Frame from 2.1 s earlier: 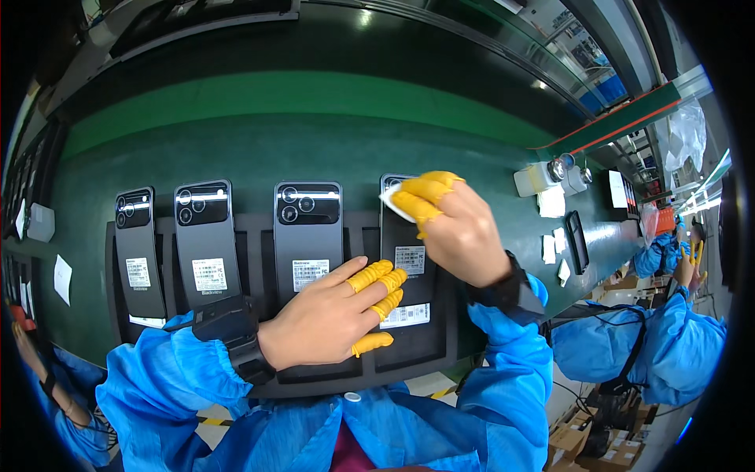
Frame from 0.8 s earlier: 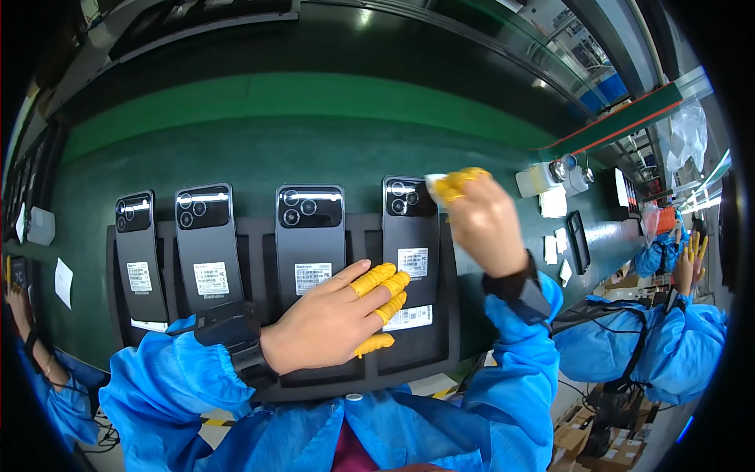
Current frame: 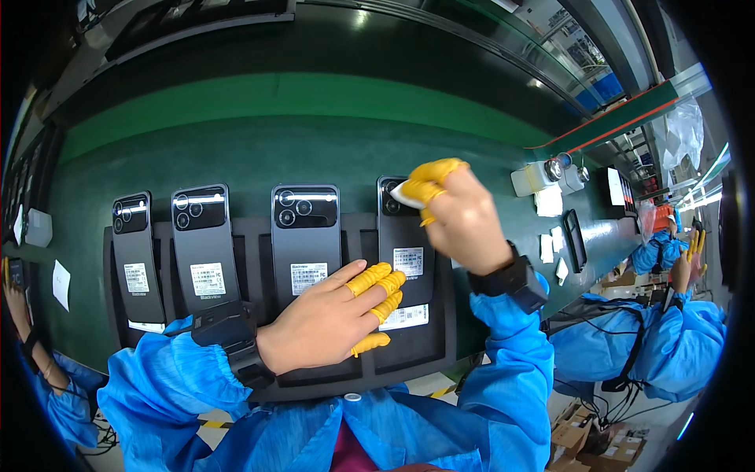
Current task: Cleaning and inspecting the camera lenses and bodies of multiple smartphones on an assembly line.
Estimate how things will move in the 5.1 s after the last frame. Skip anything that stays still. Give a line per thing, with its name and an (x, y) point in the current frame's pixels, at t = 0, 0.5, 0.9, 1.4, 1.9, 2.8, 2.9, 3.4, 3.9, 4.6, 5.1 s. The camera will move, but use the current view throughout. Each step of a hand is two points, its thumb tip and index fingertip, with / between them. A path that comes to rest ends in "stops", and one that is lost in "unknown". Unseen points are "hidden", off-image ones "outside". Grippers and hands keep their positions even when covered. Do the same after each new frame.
folded white cleaning wipe: (403, 195) (417, 185) (392, 173) (441, 207) (426, 165) (406, 194) (403, 200) (436, 180) (434, 189) (417, 161) (416, 224)
right hand: (427, 206)/(416, 195) (445, 193)/(434, 181) (413, 186)/(399, 172) (458, 222)/(448, 211) (443, 179)/(435, 163) (428, 204)/(411, 189) (423, 212)/(406, 195) (456, 191)/(441, 176) (457, 204)/(444, 186) (438, 173)/(424, 158) (437, 245)/(425, 230)

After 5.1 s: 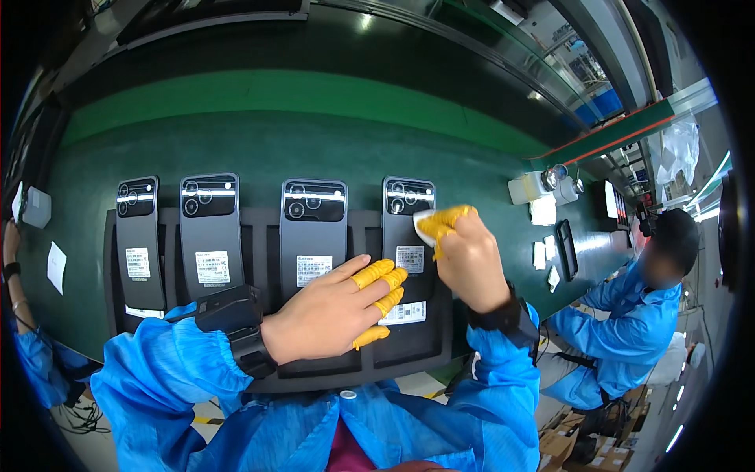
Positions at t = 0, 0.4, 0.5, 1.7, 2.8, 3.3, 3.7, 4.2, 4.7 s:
folded white cleaning wipe: (422, 224) (461, 191) (443, 190) (427, 174) (431, 181) (448, 196) (452, 202) (421, 231) (453, 219)
right hand: (441, 245)/(431, 229) (466, 209)/(459, 196) (463, 205)/(455, 191) (443, 185)/(437, 176) (452, 195)/(441, 178) (469, 209)/(459, 196) (468, 210)/(462, 200) (440, 249)/(436, 241) (474, 233)/(467, 224)

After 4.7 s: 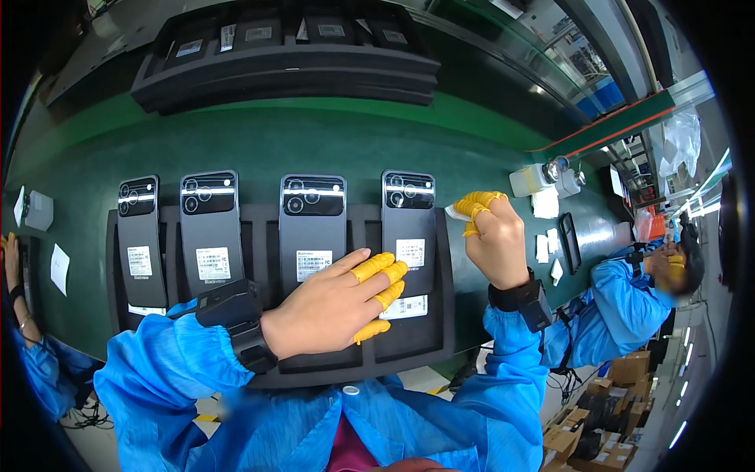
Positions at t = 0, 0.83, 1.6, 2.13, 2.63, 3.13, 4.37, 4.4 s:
folded white cleaning wipe: (455, 212) (408, 193) (415, 183) (382, 215) (401, 201) (400, 209) (401, 198) (396, 202)
right hand: (476, 226)/(469, 217) (429, 206)/(419, 192) (440, 190)/(428, 176) (418, 227)/(406, 217) (427, 217)/(418, 208) (427, 231)/(413, 217) (425, 215)/(415, 202) (422, 218)/(411, 204)

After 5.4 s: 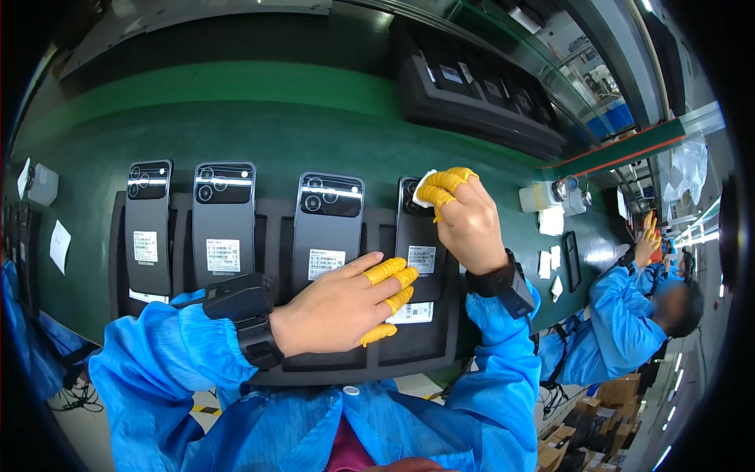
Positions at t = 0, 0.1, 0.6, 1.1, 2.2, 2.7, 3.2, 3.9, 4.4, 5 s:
folded white cleaning wipe: (422, 191) (427, 184) (426, 184) (432, 198) (427, 184) (422, 217) (432, 191) (460, 197) (429, 309) (478, 291)
black foam tray of four smartphones: (285, 282) (285, 282) (285, 282) (285, 282) (285, 282) (285, 282) (285, 282) (285, 282) (285, 282) (343, 270)
left hand: (389, 331)/(403, 295) (388, 330)/(404, 295) (389, 329)/(404, 292) (386, 329)/(405, 292) (387, 330)/(405, 294) (390, 329)/(406, 293) (393, 320)/(400, 290) (377, 308)/(399, 263) (148, 277)/(117, 252) (202, 295)/(179, 277)
right hand: (443, 208)/(427, 193) (446, 202)/(431, 187) (446, 197)/(437, 182) (453, 216)/(451, 205) (445, 204)/(442, 194) (440, 237)/(430, 223) (453, 205)/(442, 190) (478, 211)/(467, 191) (423, 312)/(430, 305) (479, 293)/(487, 284)

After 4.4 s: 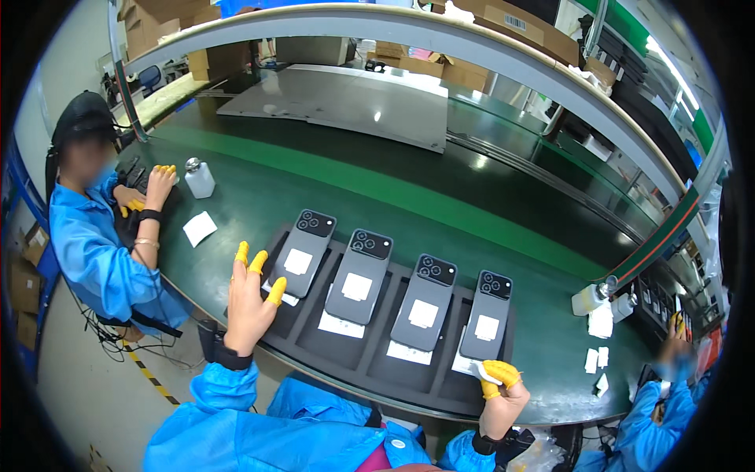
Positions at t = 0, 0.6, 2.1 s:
folded white cleaning wipe: (485, 373) (528, 374) (526, 373)
black foam tray of four smartphones: (383, 315) (429, 326) (430, 325)
left hand: (277, 285)/(262, 256) (317, 313)/(309, 292) (332, 310)/(317, 310)
right hand: (480, 377)/(486, 368) (528, 376)/(535, 368) (523, 376)/(530, 369)

